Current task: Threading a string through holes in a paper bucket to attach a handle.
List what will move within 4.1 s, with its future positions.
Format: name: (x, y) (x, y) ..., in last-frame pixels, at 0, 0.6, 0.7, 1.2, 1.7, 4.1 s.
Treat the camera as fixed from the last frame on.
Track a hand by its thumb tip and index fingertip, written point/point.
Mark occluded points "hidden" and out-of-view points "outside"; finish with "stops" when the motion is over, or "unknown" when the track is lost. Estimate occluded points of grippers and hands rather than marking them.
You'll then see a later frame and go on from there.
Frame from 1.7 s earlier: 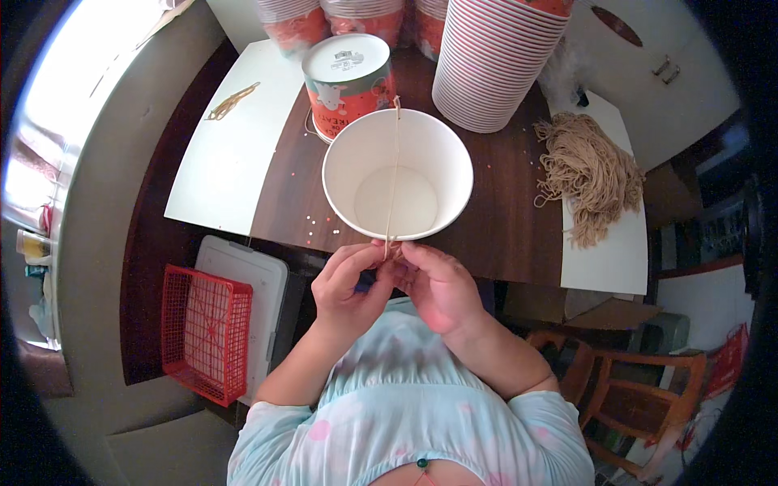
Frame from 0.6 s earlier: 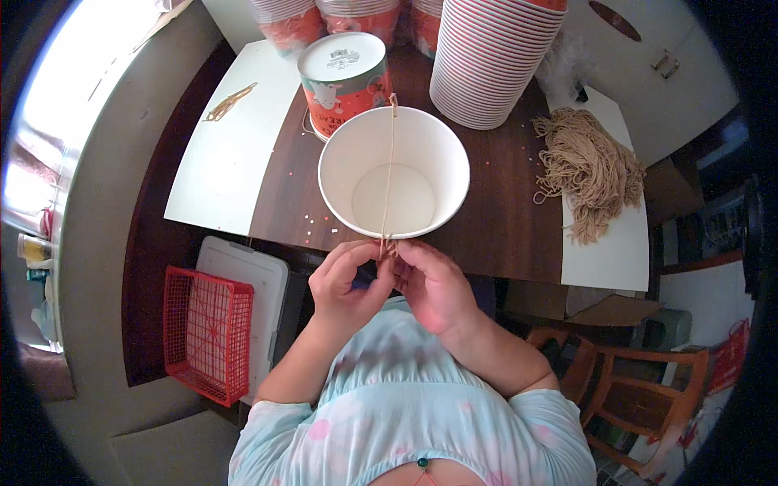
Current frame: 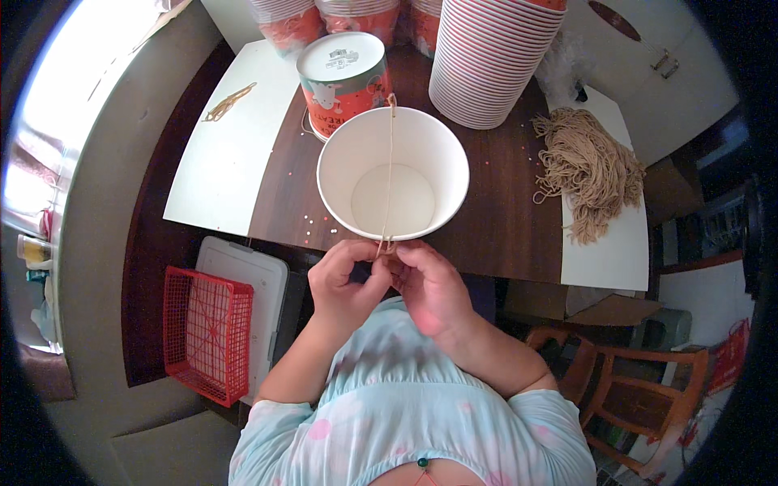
tan twine string: (389, 194) (371, 199) (368, 199) (363, 200) (369, 209) (376, 220)
left hand: (382, 260)/(377, 251) (362, 259)/(360, 248) (358, 255)/(357, 246) (366, 252)/(367, 245) (372, 252)/(375, 236) (383, 234)/(381, 231)
right hand: (405, 245)/(390, 240) (402, 239)/(381, 235) (403, 239)/(385, 236) (396, 257)/(404, 239) (396, 255)/(394, 250) (416, 253)/(421, 238)

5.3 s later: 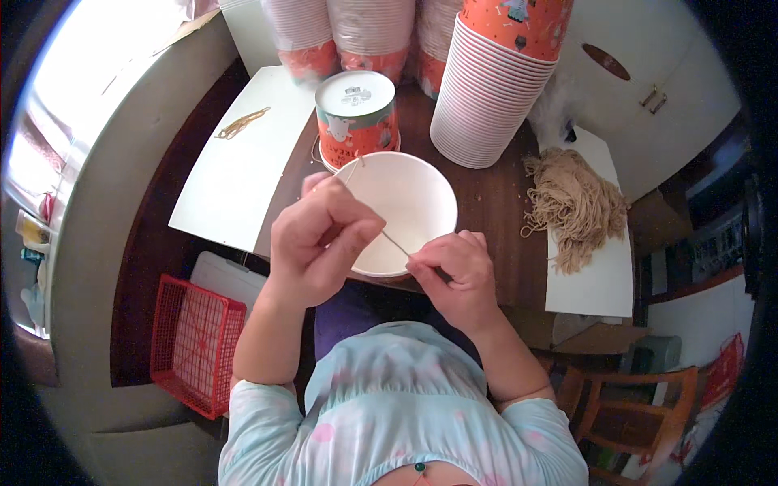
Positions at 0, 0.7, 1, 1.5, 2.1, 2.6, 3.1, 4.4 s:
orange paper bucket: (396, 211) (366, 142) (353, 49) (365, 101) (360, 110) stops
orange paper bucket: (514, 24) (514, 24) (514, 24) (514, 24) (508, 2) outside (512, 181) (434, 225)
tan twine string: (382, 231) (321, 271) (317, 203) (317, 145) hidden hidden hidden hidden
left hand: (377, 230)/(368, 229) (315, 276)/(313, 266) (343, 172)/(342, 165) (345, 183)/(343, 181) (431, 132)/(415, 102) (530, 61)/(469, 4) (454, 164)/(455, 138) (485, 242)/(481, 210)
right hand: (412, 268)/(418, 264) (443, 163)/(425, 115) (343, 93)/(320, 68) (352, 168)/(340, 151) outside unknown

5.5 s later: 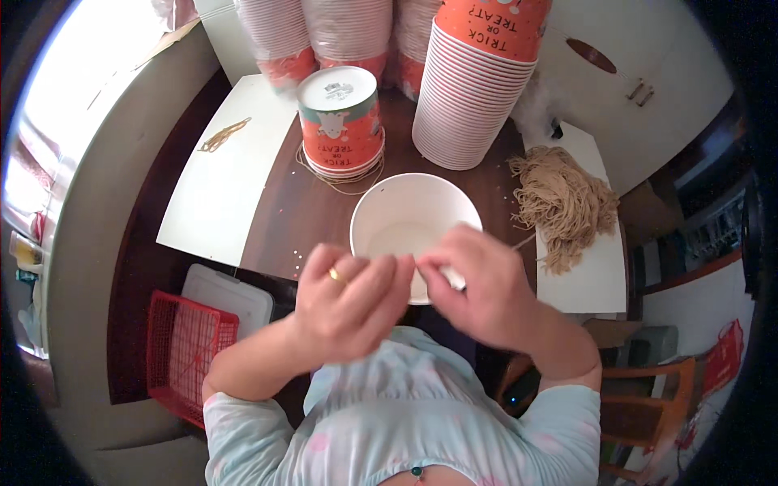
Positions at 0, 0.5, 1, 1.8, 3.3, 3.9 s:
orange paper bucket: (416, 233) (430, 241) (443, 246) hidden (452, 208) (443, 217)
tan twine string: (480, 258) (470, 221) (482, 221) (482, 225) (405, 255) (377, 304)
left hand: (387, 283)/(403, 258) (374, 196)/(380, 193) (385, 212)/(392, 208) unknown
right hand: (426, 265)/(427, 257) (402, 195)/(404, 201) (409, 210)/(412, 217) (406, 211)/(410, 220) (402, 272)/(413, 271) (394, 302)/(399, 286)

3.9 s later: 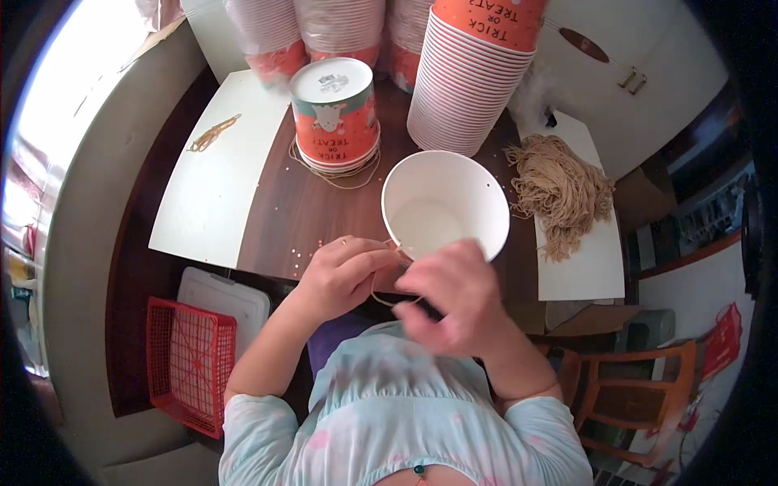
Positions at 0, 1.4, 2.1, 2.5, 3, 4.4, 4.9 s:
orange paper bucket: (445, 208) (359, 196) (356, 196) (356, 199) (359, 191) (428, 209) (428, 209)
tan twine string: (384, 300) (377, 291) (380, 289) (367, 291) (371, 285) (425, 202) (414, 229)
left hand: (379, 270)/(397, 254) (378, 275)/(371, 266) (375, 280)/(375, 269) (358, 272)/(358, 266) (349, 285)/(376, 283) (414, 203)/(408, 219) (393, 227)/(394, 252)
right hand: (402, 297)/(407, 281) (394, 258)/(378, 255) (395, 255)/(379, 253) (396, 252)/(389, 251) (401, 259)/(406, 245) (408, 231)/(383, 201) (440, 209)/(431, 178)

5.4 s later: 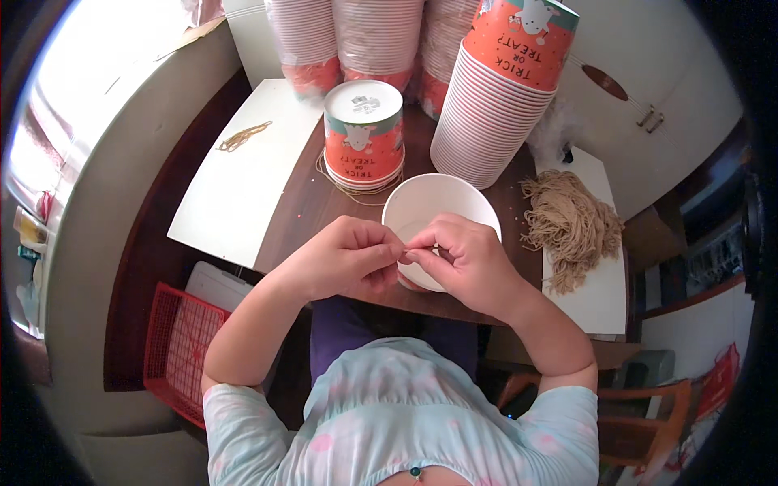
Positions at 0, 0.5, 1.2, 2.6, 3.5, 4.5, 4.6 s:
orange paper bucket: (440, 231) (440, 231) (440, 233) (448, 235) (446, 246) (384, 224) (383, 224)
tan twine string: (433, 249) (444, 269) (447, 268) (438, 279) (430, 265) (365, 266) (376, 267)
left hand: (403, 249)/(407, 264) (391, 227)/(395, 212) (388, 202)/(397, 197) (399, 254)/(407, 258) (393, 299)/(393, 291) (377, 297)/(374, 292) (379, 299)/(377, 293)
right hand: (413, 254)/(411, 245) (417, 228)/(419, 225) (409, 201)/(411, 205) (449, 289)/(454, 278) (420, 309)/(423, 304) (405, 287)/(388, 284) (406, 286)/(388, 283)

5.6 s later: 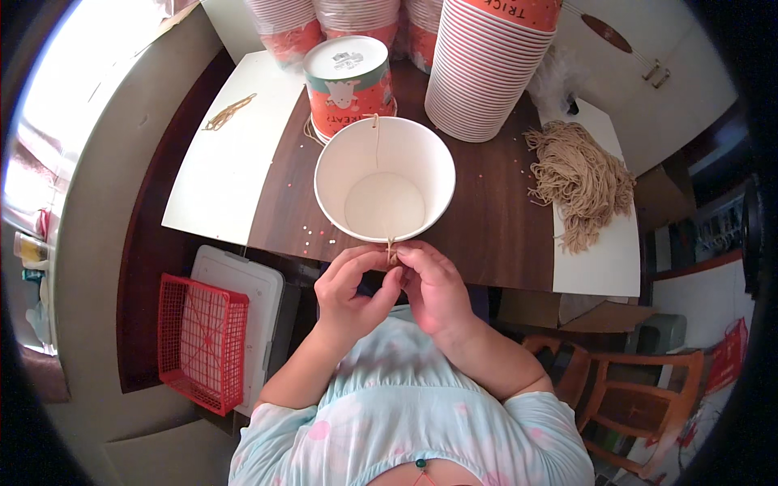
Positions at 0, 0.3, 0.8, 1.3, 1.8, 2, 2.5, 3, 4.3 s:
orange paper bucket: (384, 179) (384, 177) (380, 179) (376, 176) (398, 176) (433, 173) (424, 202) (335, 33) (351, 72)
tan twine string: (385, 225) (384, 221) (377, 225) (371, 211) (361, 222) (363, 216) (351, 234) (339, 100) (322, 132)
left hand: (390, 267)/(387, 257) (390, 264)/(387, 256) (376, 261)/(374, 256) (378, 264)/(376, 260) (345, 261)/(346, 270) (342, 248)/(341, 257) (293, 202)/(330, 201) (321, 96)/(279, 40) (425, 136)/(397, 86)
right hand: (406, 250)/(393, 243) (407, 244)/(394, 242) (416, 238)/(427, 234) (396, 270)/(402, 241) (407, 249)/(411, 248) (407, 245)/(412, 238) (476, 168)/(474, 149) (377, 51)/(389, 17) unknown

